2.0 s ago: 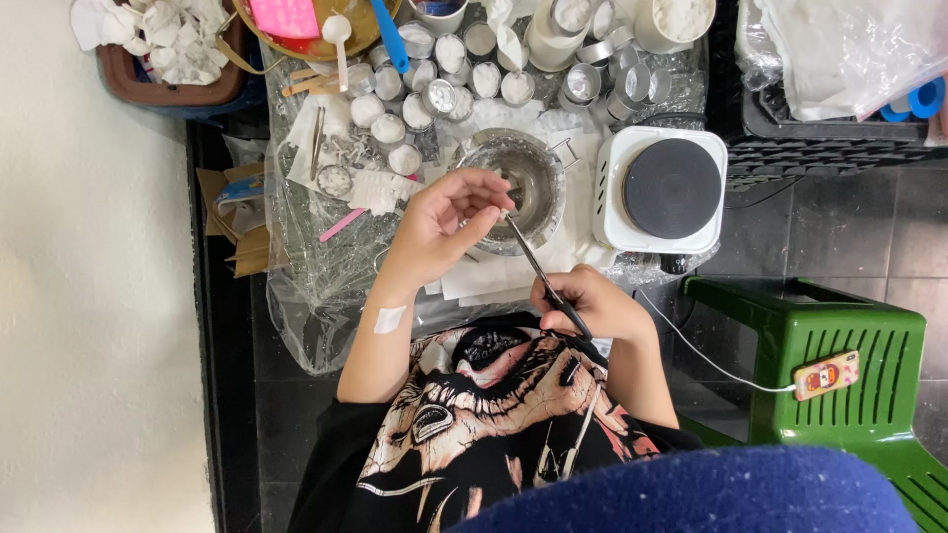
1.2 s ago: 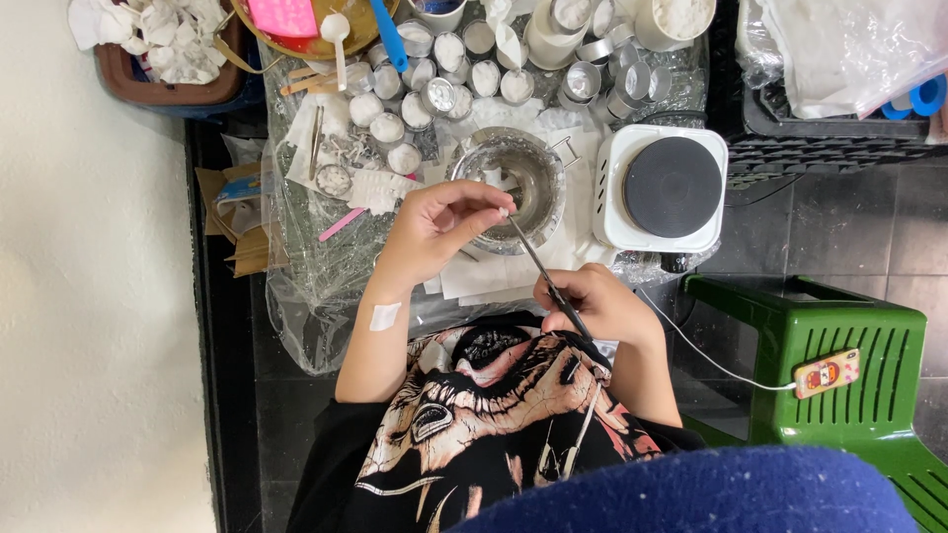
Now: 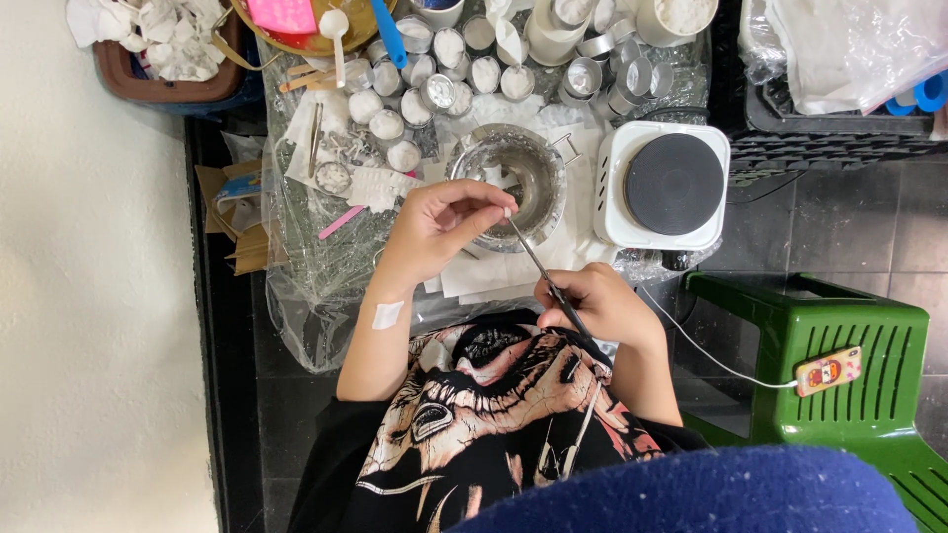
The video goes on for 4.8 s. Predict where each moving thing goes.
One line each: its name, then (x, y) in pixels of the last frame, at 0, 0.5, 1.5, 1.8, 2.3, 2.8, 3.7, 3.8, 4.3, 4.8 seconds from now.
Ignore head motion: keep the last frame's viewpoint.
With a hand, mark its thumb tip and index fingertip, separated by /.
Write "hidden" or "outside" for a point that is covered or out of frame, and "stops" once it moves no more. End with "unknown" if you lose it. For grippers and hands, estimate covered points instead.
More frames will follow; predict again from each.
black-handled scissors: (552, 287) (554, 285) (556, 269) (556, 268) (560, 276) (562, 273) (552, 263) (545, 266) (535, 271) (525, 273)
jagged white wax sheet: (376, 187) (376, 187) (376, 187) (376, 187) (376, 187) (386, 189) (461, 190) (477, 190) (478, 174) (487, 180)
flat white wax scrap: (411, 190) (411, 190) (411, 190) (411, 190) (501, 181) (499, 186) hidden hidden hidden hidden
left hand: (498, 217)/(507, 202) (498, 203)/(504, 192) (322, 177)/(315, 168) (369, 173)/(370, 166) (493, 199)/(498, 176) (372, 190)/(370, 157) (461, 193)/(454, 175) (479, 189)/(471, 171) (492, 191)/(487, 162) (498, 198)/(485, 177)
right hand: (538, 327)/(553, 308) (537, 322)/(554, 303) (531, 295)/(555, 284) (531, 293)/(556, 282) (535, 304)/(561, 291) (536, 296)/(561, 286) (529, 302)/(543, 286) (526, 298)/(535, 284) (527, 312)/(516, 286) (501, 305)/(514, 287)

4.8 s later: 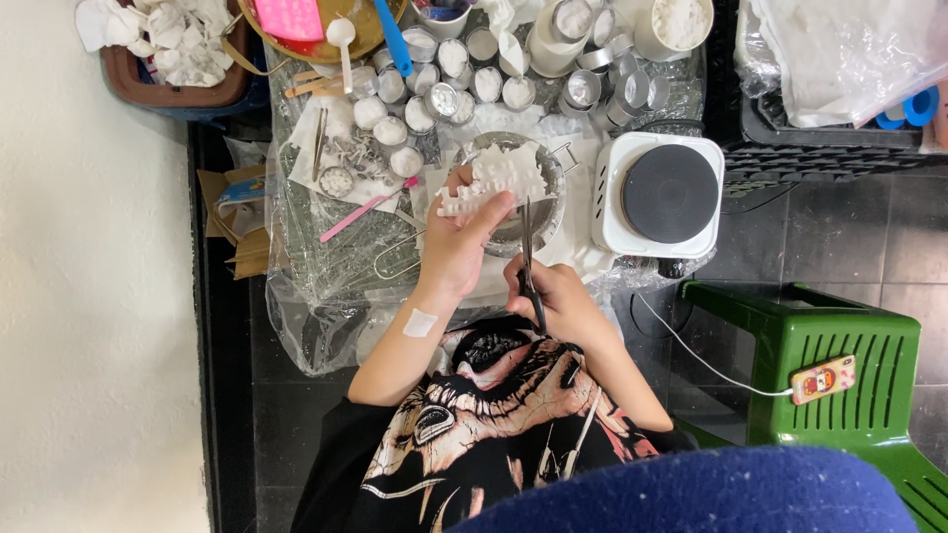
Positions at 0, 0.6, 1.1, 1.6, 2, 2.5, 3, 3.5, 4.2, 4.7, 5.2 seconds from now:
black-handled scissors: (527, 275) (531, 276) (529, 279) (531, 279) (533, 281) (535, 290) (557, 295) (549, 302) (552, 302) (550, 297) (552, 284)
jagged white wax sheet: (496, 181) (497, 183) (498, 182) (505, 191) (506, 193) (499, 194) (490, 187) (496, 204) (491, 197) (500, 203) (503, 186)
left hand: (503, 201)/(490, 180) (506, 203)/(493, 187) (494, 194)/(489, 184) (500, 204)/(496, 188) (496, 203)/(496, 187) (489, 203)/(487, 186) (473, 187)/(476, 174) (489, 204)/(493, 198) (486, 195)/(484, 189) (495, 203)/(491, 204) (496, 191)/(495, 184)
right hand: (504, 306)/(516, 290) (508, 301)/(524, 289) (512, 314)/(522, 297) (510, 312)/(523, 298) (507, 310)/(522, 296) (529, 335)/(534, 315) (543, 349)/(561, 313) (530, 340)/(552, 317) (535, 344)/(558, 319) (530, 333)/(552, 313) (531, 312)/(555, 298)

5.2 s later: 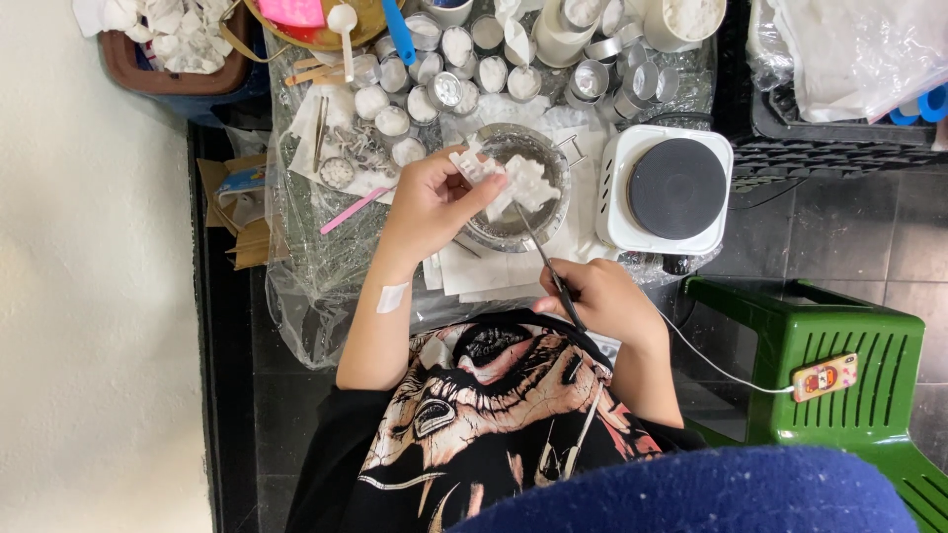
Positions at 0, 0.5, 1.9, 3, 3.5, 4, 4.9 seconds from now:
jagged white wax sheet: (508, 181) (506, 158) (514, 180) (526, 191) (524, 210) (538, 203) (545, 195)
left hand: (500, 185)/(499, 179) (500, 182)/(496, 164) (510, 200)/(512, 183) (501, 198)/(505, 164) (504, 203)/(512, 171) (526, 198)/(530, 143) (516, 217)/(517, 174)
right hand: (533, 308)/(558, 295) (524, 301)/(543, 285) (525, 310)/(546, 297) (566, 329)/(555, 322) (553, 337)/(560, 323) (552, 333)/(558, 315) (551, 326)/(551, 310)

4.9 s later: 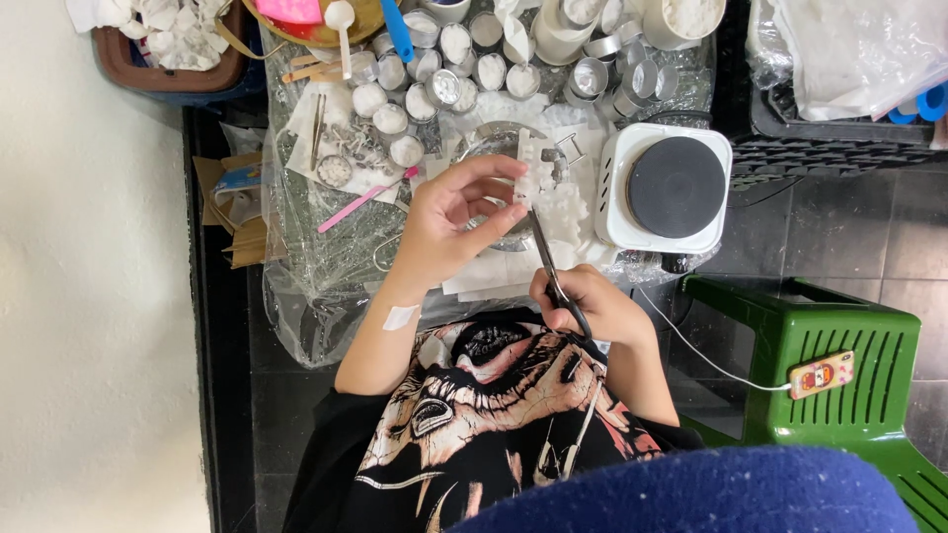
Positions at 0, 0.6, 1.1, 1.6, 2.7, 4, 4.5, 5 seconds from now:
jagged white wax sheet: (545, 192) (549, 195) (545, 192) (541, 185) (528, 174) (525, 176) (518, 179) (510, 175)
left hand: (516, 215)/(517, 172) (518, 220)/(524, 175) (516, 216)/(524, 173) (519, 198)/(527, 155) (509, 206)/(479, 138) (510, 210)/(484, 154) (513, 217)/(496, 172) (509, 210)/(492, 185)
right hand: (551, 325)/(551, 308) (542, 325)/(557, 307) (556, 324)/(558, 312) (617, 301)/(581, 320) (539, 324)/(553, 305) (525, 320)/(543, 298) (524, 321)/(539, 298) (521, 327)/(533, 303)

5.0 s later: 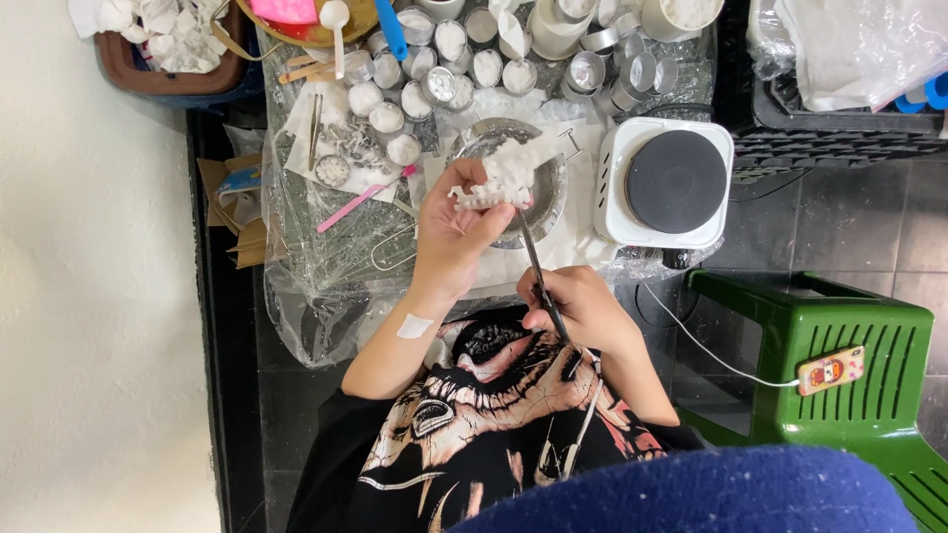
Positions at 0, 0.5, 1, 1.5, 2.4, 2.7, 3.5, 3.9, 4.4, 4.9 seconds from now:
black-handled scissors: (539, 286) (543, 285) (546, 286) (547, 286) (550, 289) (557, 295) (558, 292) (553, 290) (552, 285) (624, 225)
jagged white wax sheet: (508, 173) (518, 179) (519, 181) (527, 178) (520, 184) (518, 195) (515, 198) (516, 197) (503, 172) (537, 211)
left hand: (507, 208)/(490, 183) (511, 214)/(507, 181) (515, 225)/(512, 176) (518, 221)/(521, 175) (511, 222)/(510, 197) (509, 226)/(502, 208) (504, 228)/(501, 205) (509, 226)/(497, 206) (507, 208)/(501, 192) (531, 227)/(529, 208)
right hand: (521, 326)/(534, 301) (529, 328)/(536, 306) (529, 327)/(538, 305) (531, 326)/(537, 303) (534, 331)/(548, 309) (538, 335)/(554, 308) (532, 325)/(555, 297) (527, 321)/(551, 299) (532, 320)/(543, 294) (543, 223)/(587, 213)

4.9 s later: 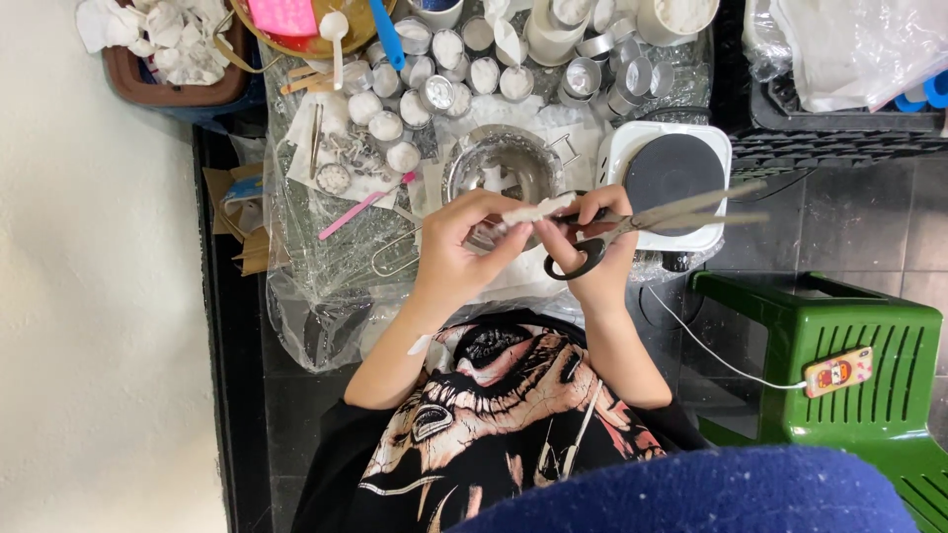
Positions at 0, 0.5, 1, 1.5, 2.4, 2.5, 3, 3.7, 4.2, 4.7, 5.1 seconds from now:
black-handled scissors: (622, 225) (576, 276) (614, 198) (581, 276) (613, 256) (628, 245) (621, 214) (566, 232) (524, 288) (527, 291) (532, 287)
jagged white wax sheet: (533, 212) (518, 203) (533, 204) (521, 192) (516, 190) (484, 173) (398, 181) (388, 179) stops
small white wax piece: hidden hidden hidden hidden hidden (544, 215) (534, 213) (508, 214) (496, 209) (503, 217) (507, 215)
left hand: (528, 228)/(526, 209) (514, 220)/(496, 217) (524, 222)/(526, 208) (510, 215)/(514, 206) (515, 221)/(516, 221) (486, 206)/(495, 203) (421, 193)/(391, 160) (508, 224)/(502, 208) (495, 218)/(487, 200) (499, 227)/(493, 211) (499, 223)/(497, 207)
right hand: (542, 224)/(585, 214) (528, 219)/(561, 234) (546, 223)/(574, 205) (532, 225)/(573, 246) (539, 227)/(587, 224) (548, 221)/(600, 216) (544, 213)/(585, 205) (565, 278)/(532, 250) (512, 329)/(521, 310) (516, 337)/(522, 314) (516, 330)/(531, 309)

